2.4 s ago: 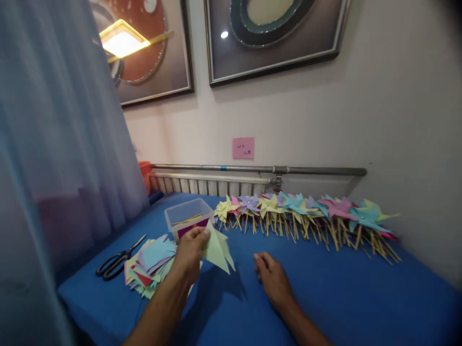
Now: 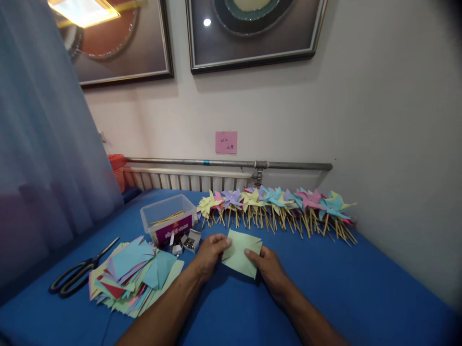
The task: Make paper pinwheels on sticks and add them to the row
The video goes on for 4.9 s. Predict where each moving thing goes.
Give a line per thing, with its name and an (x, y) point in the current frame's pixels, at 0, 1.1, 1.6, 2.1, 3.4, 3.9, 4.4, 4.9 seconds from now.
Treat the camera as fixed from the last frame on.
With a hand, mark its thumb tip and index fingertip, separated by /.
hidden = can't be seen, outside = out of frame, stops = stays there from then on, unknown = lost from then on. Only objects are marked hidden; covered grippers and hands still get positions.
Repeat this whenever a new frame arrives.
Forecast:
light green pinwheel paper: (242, 253) (243, 256) (246, 256) (248, 252) (243, 253) (242, 253) (242, 258) (239, 264)

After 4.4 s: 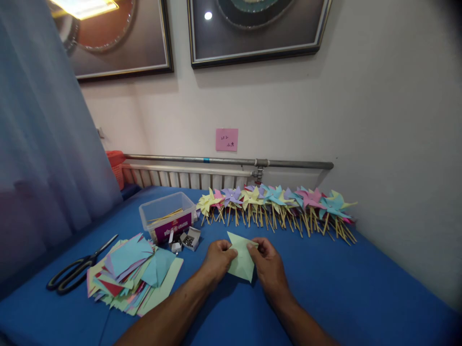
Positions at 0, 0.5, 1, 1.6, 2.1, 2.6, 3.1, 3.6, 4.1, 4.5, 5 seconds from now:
light green pinwheel paper: (242, 257) (239, 263) (239, 263) (241, 264) (241, 264) (241, 259) (241, 255) (239, 256) (231, 247) stops
left hand: (239, 250)/(231, 253) (237, 252)/(234, 253) (239, 254)/(233, 255) (242, 254)/(233, 256) (242, 251)/(234, 255) (239, 248)/(233, 252) (240, 246)/(233, 250) (241, 250)/(233, 252) (229, 240)/(222, 241) stops
right hand: (247, 240)/(249, 244) (242, 248)/(236, 251) (242, 245)/(238, 249) (243, 244)/(244, 259) (243, 245)/(243, 257) (249, 238)/(248, 239) (240, 247)/(237, 246) (238, 249)/(237, 248) (244, 248)/(238, 236) (240, 249)/(236, 252) (241, 246)/(239, 244)

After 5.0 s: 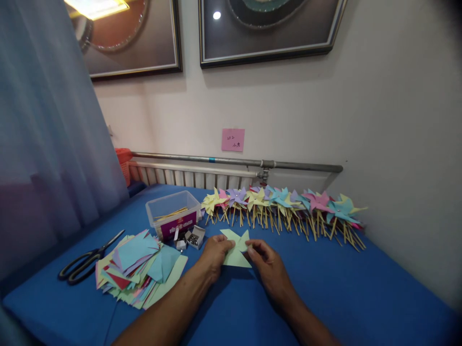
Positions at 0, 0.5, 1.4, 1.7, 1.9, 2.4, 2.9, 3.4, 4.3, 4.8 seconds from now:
left hand: (237, 242)/(231, 243) (234, 239)/(226, 238) (243, 250)/(235, 253) (244, 250)/(236, 253) (243, 251)/(235, 254) (242, 245)/(236, 248) (244, 247)/(236, 249) stops
right hand: (247, 247)/(244, 244) (248, 256)/(241, 242) (248, 249)/(247, 258) (246, 251)/(247, 260) (246, 252)/(248, 260) (248, 243)/(247, 251) (246, 244)/(250, 255) (245, 245)/(244, 248) stops

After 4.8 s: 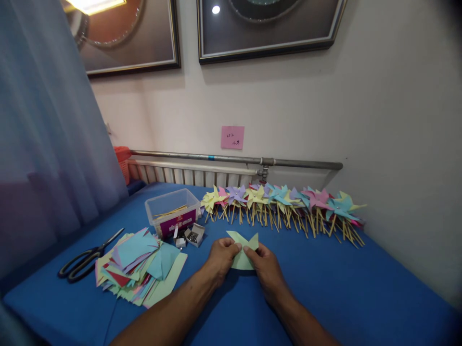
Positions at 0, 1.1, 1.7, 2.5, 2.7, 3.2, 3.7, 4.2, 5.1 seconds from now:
light green pinwheel paper: (243, 250) (245, 250) (243, 255) (233, 241) (234, 241) (237, 241) stops
right hand: (243, 244)/(241, 244) (243, 244)/(242, 244) (242, 248)/(239, 246) (242, 259)/(233, 248) (239, 256)/(234, 254) (244, 246)/(244, 256) (244, 251)/(244, 259) stops

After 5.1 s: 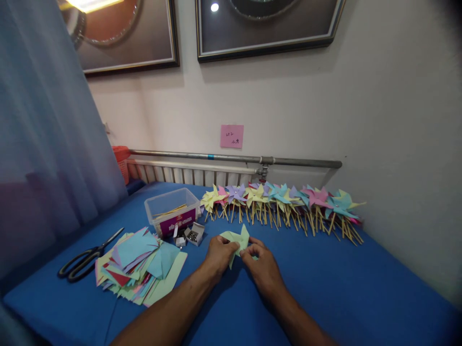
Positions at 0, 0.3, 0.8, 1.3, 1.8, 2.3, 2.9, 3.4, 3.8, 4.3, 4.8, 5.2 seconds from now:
light green pinwheel paper: (239, 242) (239, 242) (240, 244) (243, 251) (245, 249) (245, 249) (245, 248) (245, 248) (248, 246) stops
left hand: (239, 245)/(237, 245) (239, 244)/(239, 244) (243, 244)/(243, 246) (246, 250)/(242, 252) (245, 251)/(239, 253) (242, 251)/(241, 254) (242, 251)/(240, 254) (245, 249)/(239, 252) (223, 229)/(224, 235) (198, 236)/(199, 239) (191, 224)/(191, 230) (193, 233)/(192, 238)
right hand: (243, 251)/(244, 258) (244, 250)/(242, 256) (244, 242)/(244, 247) (241, 246)/(240, 246) (242, 244)/(240, 243) (244, 243)/(241, 241) (242, 245)/(241, 240) (242, 246)/(240, 241) (247, 242)/(244, 240) stops

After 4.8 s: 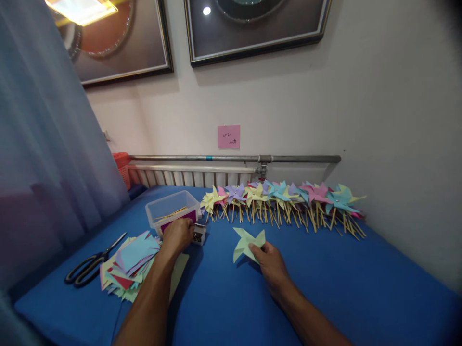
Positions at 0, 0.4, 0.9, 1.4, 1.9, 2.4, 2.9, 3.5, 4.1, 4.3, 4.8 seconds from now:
left hand: (191, 227)/(191, 232) (193, 235)/(193, 240) (180, 246)/(183, 246) (184, 247)/(186, 247) (187, 241)/(188, 245) (178, 241)/(179, 245) (190, 250)/(195, 250) (175, 243)/(178, 248) (217, 255)/(217, 255) (221, 252)/(225, 252) (226, 252)/(225, 258)

